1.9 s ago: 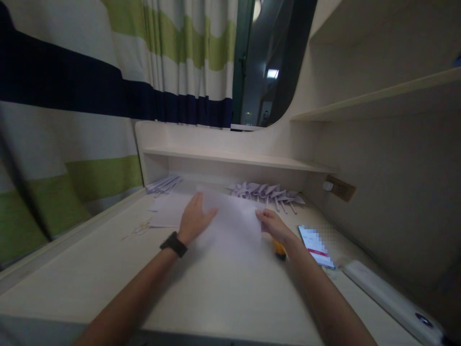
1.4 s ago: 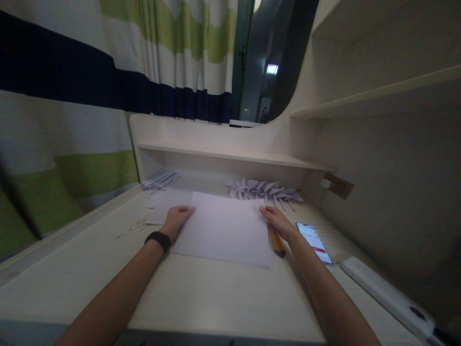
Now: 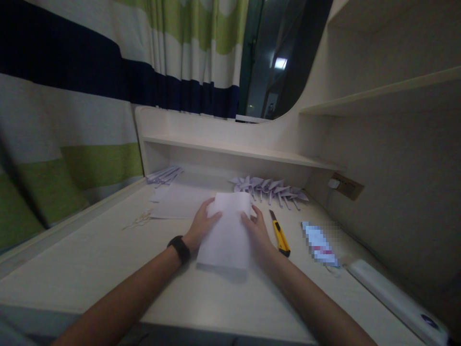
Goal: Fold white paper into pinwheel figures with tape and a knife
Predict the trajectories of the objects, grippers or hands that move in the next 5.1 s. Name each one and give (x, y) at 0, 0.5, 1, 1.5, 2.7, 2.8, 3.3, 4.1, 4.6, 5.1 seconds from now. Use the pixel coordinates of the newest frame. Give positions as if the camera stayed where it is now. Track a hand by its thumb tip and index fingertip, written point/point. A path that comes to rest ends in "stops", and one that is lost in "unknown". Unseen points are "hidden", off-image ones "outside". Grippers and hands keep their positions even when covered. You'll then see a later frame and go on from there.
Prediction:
white paper sheet: (228, 230) (232, 231) (233, 231) (237, 232) (235, 236) (236, 237) (237, 239) (238, 239) (236, 242) (234, 245)
left hand: (222, 212)/(216, 200) (221, 210)/(222, 197) (220, 204)/(218, 197) (226, 198)/(223, 190) (221, 196)/(220, 193) (220, 197)/(220, 193) (222, 200)/(222, 198) (222, 203)/(222, 198) (222, 204)/(221, 201) (222, 207)/(222, 203)
right hand: (242, 214)/(249, 206) (240, 218)/(245, 211) (242, 216)/(249, 209) (244, 218)/(249, 207) (243, 217)/(246, 208) (247, 212)/(246, 208) (250, 209)/(250, 209) (250, 210)/(250, 210) (256, 206)/(251, 214) (255, 207)/(255, 215)

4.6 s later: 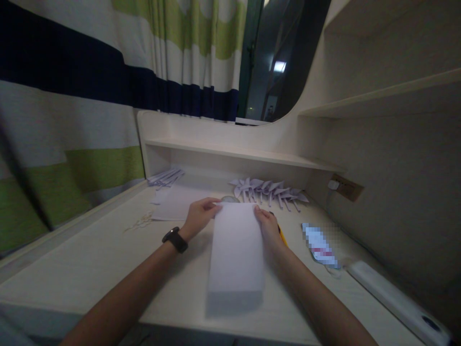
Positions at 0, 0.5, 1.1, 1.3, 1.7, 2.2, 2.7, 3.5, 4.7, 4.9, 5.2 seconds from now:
white paper sheet: (236, 243) (234, 246) (231, 238) (234, 237) (234, 234) (230, 229) (226, 226) (226, 228) (233, 238) (233, 242) (231, 253)
left hand: (222, 206)/(222, 203) (222, 208)/(222, 205) (217, 204)/(216, 198) (217, 203)/(215, 198) (216, 202)/(214, 199) (211, 200)/(210, 199) (207, 198)/(205, 195) (206, 197)/(204, 194) (216, 206)/(214, 205) (217, 208)/(216, 206) (221, 213)/(221, 211)
right hand: (255, 208)/(251, 216) (255, 209)/(255, 216) (246, 217)/(248, 224) stops

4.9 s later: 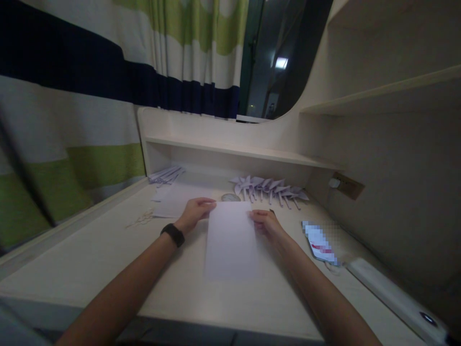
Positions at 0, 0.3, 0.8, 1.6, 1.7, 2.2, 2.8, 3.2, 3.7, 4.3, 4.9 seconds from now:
white paper sheet: (233, 238) (231, 250) (230, 251) (235, 245) (234, 242) (241, 269) (229, 271) (213, 258) (225, 254) (225, 278) (250, 266)
left hand: (217, 205)/(217, 204) (221, 210)/(221, 208) (221, 210)/(221, 207) (222, 207)/(220, 204) (221, 206)/(219, 203) (221, 211)/(226, 218) (219, 227)/(217, 230) (208, 221)/(204, 225) (215, 221)/(211, 226) (224, 246)/(224, 248) (209, 228)/(207, 232)
right hand: (248, 215)/(250, 220) (247, 215)/(249, 221) (250, 215)/(251, 219) (252, 210)/(250, 218) (250, 211)/(249, 219) (241, 233)/(245, 238) (239, 240)/(241, 243) (254, 243)/(253, 247) (248, 227)/(245, 227) (237, 248)/(239, 252) (257, 238)/(260, 241)

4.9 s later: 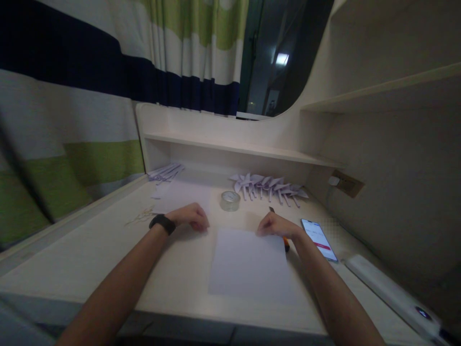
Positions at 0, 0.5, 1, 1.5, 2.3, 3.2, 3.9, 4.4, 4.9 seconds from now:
white paper sheet: (251, 262) (241, 270) (228, 258) (234, 241) (236, 245) (236, 263) (238, 270) (235, 262) (226, 264)
yellow utility knife: (281, 233) (281, 233) (281, 233) (281, 233) (279, 231) (289, 227) (289, 225) (285, 226) (278, 238)
left hand: (210, 225)/(208, 229) (230, 237)/(227, 239) (216, 226)/(213, 228) (218, 218)/(212, 224) (216, 226)/(218, 225) (205, 280)/(210, 259) (207, 327)/(232, 309) (251, 320)/(249, 290) (235, 307)/(229, 312)
right hand: (258, 236)/(260, 238) (250, 243)/(249, 245) (266, 238)/(264, 240) (256, 219)/(254, 215) (271, 220)/(281, 220) (277, 217)/(280, 217) (277, 215)/(279, 216) (273, 214)/(278, 215) (265, 215)/(269, 221)

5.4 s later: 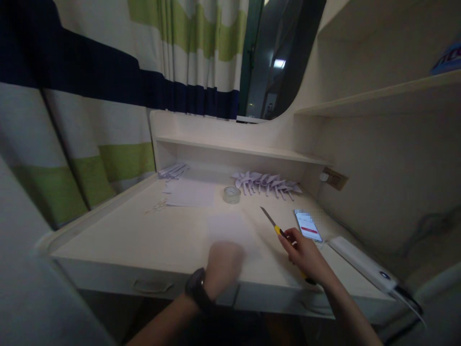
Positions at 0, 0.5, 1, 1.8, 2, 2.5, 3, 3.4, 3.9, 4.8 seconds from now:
white paper sheet: (230, 238) (236, 237) (237, 238) (238, 246) (241, 244) (235, 239) (246, 246) (247, 252) (234, 231) (224, 229)
yellow utility knife: (286, 241) (282, 262) (283, 266) (292, 278) (291, 277) (295, 278) (293, 276) (287, 273) (269, 267) (269, 261)
left hand: (240, 257)/(240, 261) (244, 249)/(243, 250) (249, 264)/(247, 253) (249, 274)/(244, 277) (246, 260)/(242, 269) (243, 256)/(242, 257) (242, 253)/(241, 250) (237, 243)/(233, 238) (250, 239)/(251, 231) (225, 245)/(224, 248)
right hand: (281, 237)/(282, 238) (282, 265)/(285, 268) (283, 269)/(286, 272) (292, 280)/(296, 287) (291, 281)/(295, 288) (296, 283)/(300, 289) (294, 280)/(298, 285) (288, 279)/(290, 282) (272, 272)/(272, 269) (273, 266)/(274, 267)

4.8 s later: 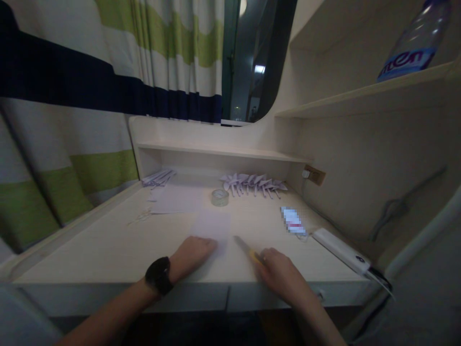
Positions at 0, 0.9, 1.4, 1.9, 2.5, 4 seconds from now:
white paper sheet: (212, 233) (222, 245) (217, 243) (213, 241) stops
yellow utility knife: (257, 259) (253, 250) (254, 241) (251, 250) stops
left hand: (213, 249)/(213, 252) (224, 248)/(228, 236) (236, 247)/(238, 234) (233, 243)/(233, 229) (235, 245)/(233, 229) (223, 242)/(224, 229)
right hand: (261, 263)/(262, 265) (253, 250)/(252, 250) (255, 242)/(251, 239) (253, 252)/(248, 249) (248, 255)/(243, 249) (244, 252)/(239, 250)

